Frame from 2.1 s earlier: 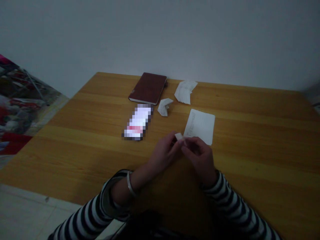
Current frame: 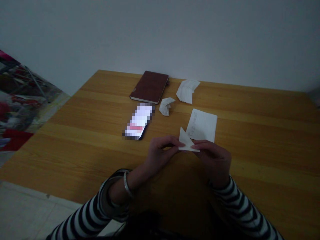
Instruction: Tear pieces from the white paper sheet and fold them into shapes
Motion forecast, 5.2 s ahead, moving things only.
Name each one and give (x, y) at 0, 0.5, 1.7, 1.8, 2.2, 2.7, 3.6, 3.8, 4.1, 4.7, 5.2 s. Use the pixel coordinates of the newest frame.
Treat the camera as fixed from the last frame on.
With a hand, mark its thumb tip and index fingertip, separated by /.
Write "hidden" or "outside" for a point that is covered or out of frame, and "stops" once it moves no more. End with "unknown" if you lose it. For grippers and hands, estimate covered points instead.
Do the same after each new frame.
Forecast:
small folded white paper piece: (186, 142) (187, 140) (184, 139) (184, 140) (184, 141) (184, 141) (187, 138) (185, 139) (190, 143) (189, 138) (193, 143)
left hand: (182, 148)/(182, 149) (185, 139)/(182, 144) (184, 138)/(178, 140) (184, 138)/(177, 137) (186, 139)/(182, 140) (187, 140)/(188, 148) (183, 135)/(182, 145) (183, 138)/(179, 148) (185, 145)/(186, 144) (185, 145)/(188, 143) (190, 150)/(194, 143)
right hand: (194, 150)/(194, 150) (193, 142)/(196, 146) (189, 140)/(194, 147) (189, 140)/(195, 144) (189, 143)/(197, 138) (188, 142)/(189, 134) (192, 144)/(195, 147) (187, 147)/(186, 152) (190, 142)/(192, 137) (197, 139)/(196, 142) (193, 142)/(189, 154)

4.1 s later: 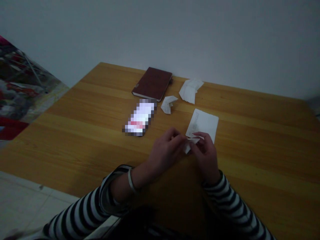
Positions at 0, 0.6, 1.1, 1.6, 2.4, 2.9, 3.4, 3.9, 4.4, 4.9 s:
left hand: (186, 144)/(187, 143) (186, 144)/(189, 142) (191, 149)/(195, 143) (192, 153)/(196, 144) (183, 139)/(184, 135) (185, 147)/(190, 142) (186, 150)/(187, 134) (186, 148)/(187, 131) (186, 149)/(188, 135) (184, 146)/(189, 141)
right hand: (191, 142)/(193, 136) (198, 139)/(197, 142) (194, 142)/(190, 153) (192, 143)/(191, 154) (198, 142)/(195, 134) (192, 144)/(190, 138) (190, 153)/(189, 133) (191, 150)/(191, 132) (190, 150)/(190, 140) (192, 149)/(194, 145)

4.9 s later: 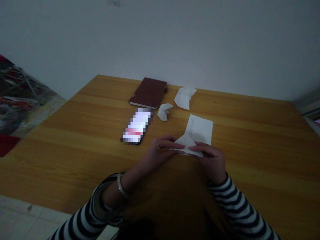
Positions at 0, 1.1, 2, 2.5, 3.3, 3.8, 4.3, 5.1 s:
small folded white paper piece: (186, 145) (186, 143) (185, 145) (180, 144) (187, 157) (182, 151) (183, 153) (184, 149)
left hand: (181, 152)/(185, 147) (185, 148)/(183, 139) (186, 148)/(185, 151) (179, 142)/(179, 146) (186, 158)/(183, 153) (184, 154)/(178, 155) (178, 152)/(183, 149) (177, 147)/(180, 149)
right hand: (190, 155)/(191, 150) (188, 146)/(188, 139) (186, 149)/(184, 152) (196, 142)/(192, 145) (187, 151)/(187, 142) (185, 152)/(186, 144) (190, 152)/(186, 148) (189, 150)/(187, 147)

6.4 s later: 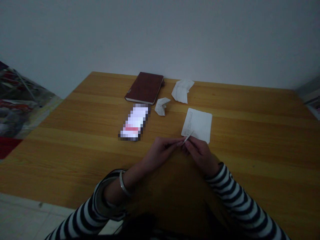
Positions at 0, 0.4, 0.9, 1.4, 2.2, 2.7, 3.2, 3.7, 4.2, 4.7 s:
left hand: (182, 145)/(188, 140) (180, 145)/(185, 142) (182, 146)/(188, 141) (179, 144)/(184, 139) (180, 153)/(187, 140) (183, 148)/(184, 130) (178, 147)/(182, 135) (181, 139)/(185, 133) (179, 139)/(182, 131) (180, 142)/(186, 133)
right hand: (185, 142)/(183, 149) (185, 142)/(183, 147) (185, 141)/(183, 148) (182, 144)/(181, 145) (183, 145)/(184, 150) (186, 147)/(181, 140) (183, 148)/(180, 152) (195, 142)/(190, 139) (184, 143)/(186, 137) (182, 145)/(189, 137)

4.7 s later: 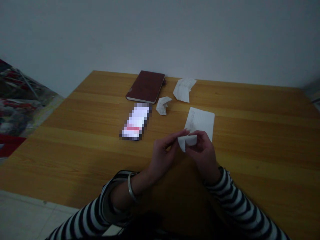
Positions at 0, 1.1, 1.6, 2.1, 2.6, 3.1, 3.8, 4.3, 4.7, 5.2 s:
small folded white paper piece: (186, 141) (187, 142) (181, 140) (186, 143) (185, 143) (184, 145) (177, 137) (175, 148) (178, 148) (185, 142)
left hand: (182, 142)/(188, 133) (182, 138)/(183, 132) (182, 141)/(178, 125) (184, 143)/(184, 138) (184, 144)/(183, 141) (183, 141)/(182, 140) (175, 134)/(176, 136) (176, 140)/(180, 141) (178, 135)/(178, 126) (182, 146)/(182, 143)
right hand: (184, 145)/(191, 137) (190, 144)/(185, 136) (192, 146)/(181, 137) (185, 144)/(184, 144) (189, 144)/(192, 141) (189, 144)/(190, 135) (187, 144)/(185, 132) (182, 152)/(177, 137) (183, 149)/(180, 144) (190, 148)/(190, 145)

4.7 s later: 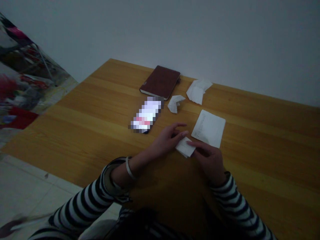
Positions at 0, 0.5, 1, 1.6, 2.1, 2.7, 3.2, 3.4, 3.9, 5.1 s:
small folded white paper piece: (186, 147) (195, 142) (197, 142) (193, 140) (196, 142) (194, 144) (195, 144) (194, 144) (193, 139) (193, 139)
left hand: (189, 135)/(189, 126) (191, 146)/(192, 143) (192, 139)/(190, 137) (190, 134)/(187, 131) (192, 140)/(193, 136) (193, 140)/(192, 141) (193, 141)/(191, 143) (193, 139)/(191, 141) (190, 134)/(188, 137) (192, 134)/(195, 130)
right hand: (191, 150)/(189, 144) (198, 149)/(199, 147) (202, 144)/(202, 146) (198, 139)/(201, 135) (200, 138)/(199, 137) (197, 139)/(196, 139) (193, 141)/(194, 133) (196, 142)/(195, 133) (198, 141)/(196, 140) (198, 142)/(194, 138)

